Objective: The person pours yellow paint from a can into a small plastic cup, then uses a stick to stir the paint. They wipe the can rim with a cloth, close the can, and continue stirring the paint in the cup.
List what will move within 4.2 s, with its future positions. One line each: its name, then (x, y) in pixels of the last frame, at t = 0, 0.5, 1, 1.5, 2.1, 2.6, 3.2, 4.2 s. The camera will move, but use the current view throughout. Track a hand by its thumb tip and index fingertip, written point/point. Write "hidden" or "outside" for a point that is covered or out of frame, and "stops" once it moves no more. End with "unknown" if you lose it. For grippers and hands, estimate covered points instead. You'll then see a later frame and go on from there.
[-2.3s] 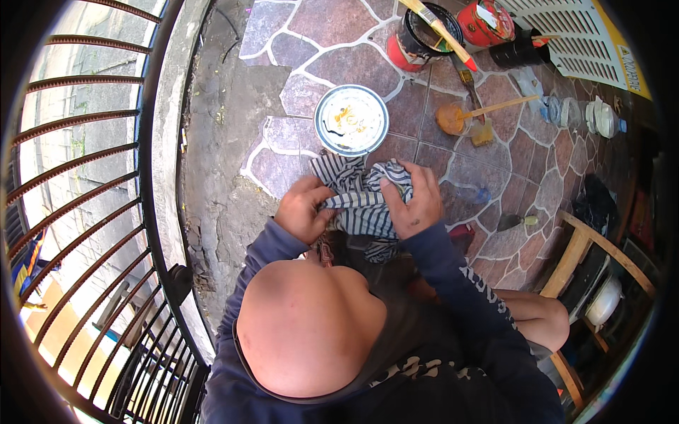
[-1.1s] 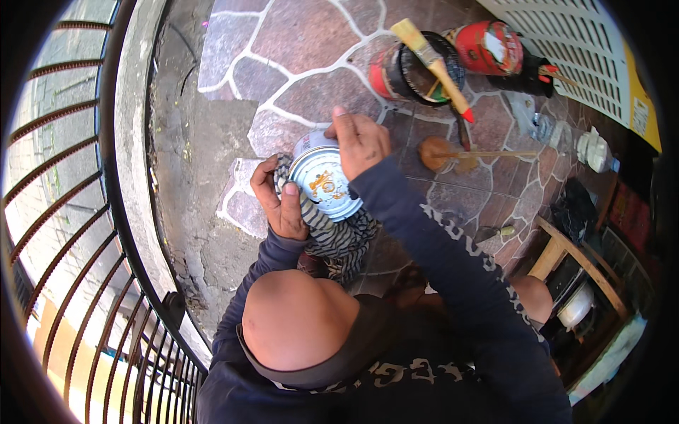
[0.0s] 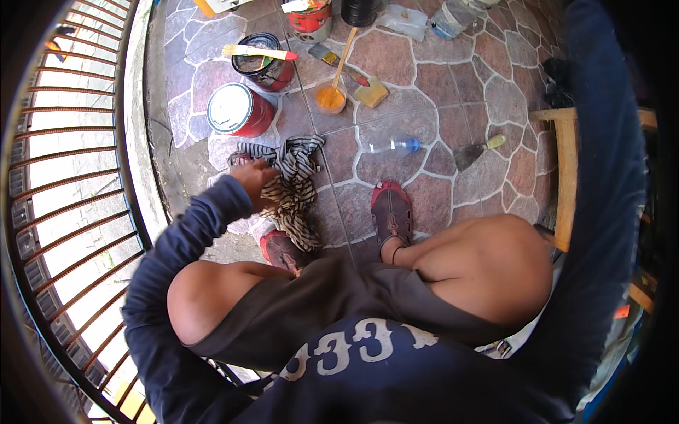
striped cloth rag: (289, 185) (269, 174) stops
small plastic cup of yellow paint: (330, 100) (330, 100) (331, 107) (341, 98) (357, 65) (362, 51) (356, 59) (357, 66)
wooden stirring stick: (344, 59) (344, 59) (342, 59) (340, 60) (364, 12) outside outside outside
small clear bottle with blue cap: (390, 146) (421, 127) (436, 35) (436, 35) (436, 35) (436, 35) (436, 35) hidden
left hand: (269, 201)/(273, 175) (322, 117)/(293, 93) (349, 124)/(318, 95) (355, 107)/(326, 84) (375, 78)/(341, 51) (382, 68)/(342, 38) (375, 75)/(335, 47) (378, 83)/(339, 53)

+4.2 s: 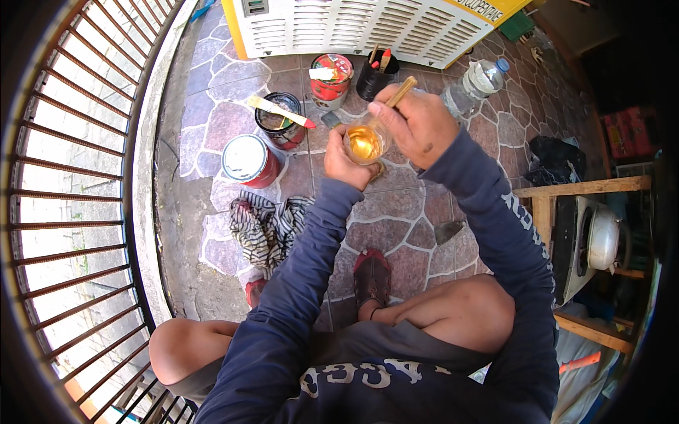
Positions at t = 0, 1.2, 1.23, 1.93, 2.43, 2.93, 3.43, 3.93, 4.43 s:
small plastic cup of yellow paint: (364, 143) (363, 153) (364, 152) (367, 151) (369, 153) (370, 152) (372, 152) (377, 152) (385, 157)
wooden stirring stick: (388, 105) (379, 124) (382, 121) (388, 122) (391, 120) (394, 122) (399, 121) (406, 117) (403, 125)
left hand: (380, 161)/(351, 128) (384, 171)/(355, 135) (383, 172)/(354, 135) (384, 172)/(355, 135) (387, 172)/(360, 136) (385, 171)/(361, 139) (386, 172)/(361, 140) (388, 176)/(365, 140) (394, 179)/(373, 142)
right hand: (374, 107)/(378, 106) (366, 134)/(370, 131) (370, 128)/(374, 126) (374, 126)/(379, 126) (374, 123)/(381, 121) (377, 124)/(383, 123) (382, 123)/(387, 119) (391, 124)/(392, 122) (395, 124)/(397, 125)

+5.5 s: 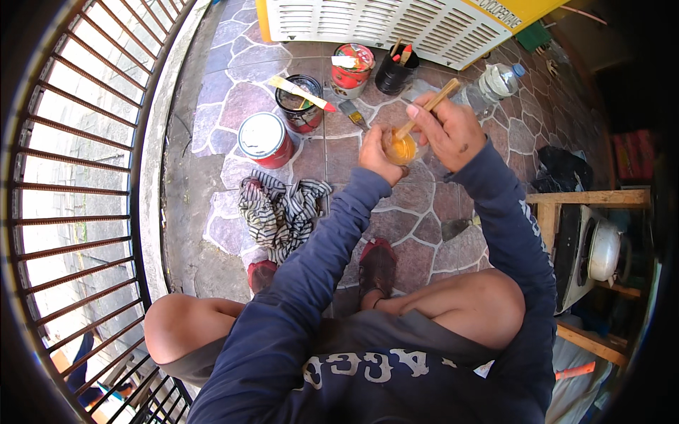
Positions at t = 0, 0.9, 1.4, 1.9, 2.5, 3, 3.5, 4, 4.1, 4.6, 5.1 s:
small plastic cup of yellow paint: (400, 146) (394, 144) (389, 142) (389, 144) (386, 145) (386, 146) (382, 147) (374, 153) (369, 154) (352, 164) (352, 166)
wooden stirring stick: (426, 109) (428, 110) (426, 112) (426, 109) (410, 115) (409, 116) (407, 116) (390, 123) (387, 118) (358, 140) (355, 141)
left hand: (408, 167)/(390, 128) (409, 168)/(387, 128) (405, 164)/(384, 126) (404, 165)/(383, 128) (401, 165)/(380, 125) (402, 164)/(380, 127) (401, 164)/(377, 129) (391, 169)/(367, 133) (388, 170)/(363, 137) (368, 175)/(344, 147) (367, 168)/(346, 146)
right hand: (416, 109)/(418, 109) (409, 111)/(414, 113) (409, 111)/(412, 112) (407, 113)/(410, 115) (402, 115)/(406, 117) (399, 115)/(404, 117) (397, 115)/(399, 117) (381, 123)/(383, 122) (376, 123)/(378, 123) (352, 142)/(353, 141) (348, 141)/(350, 139)

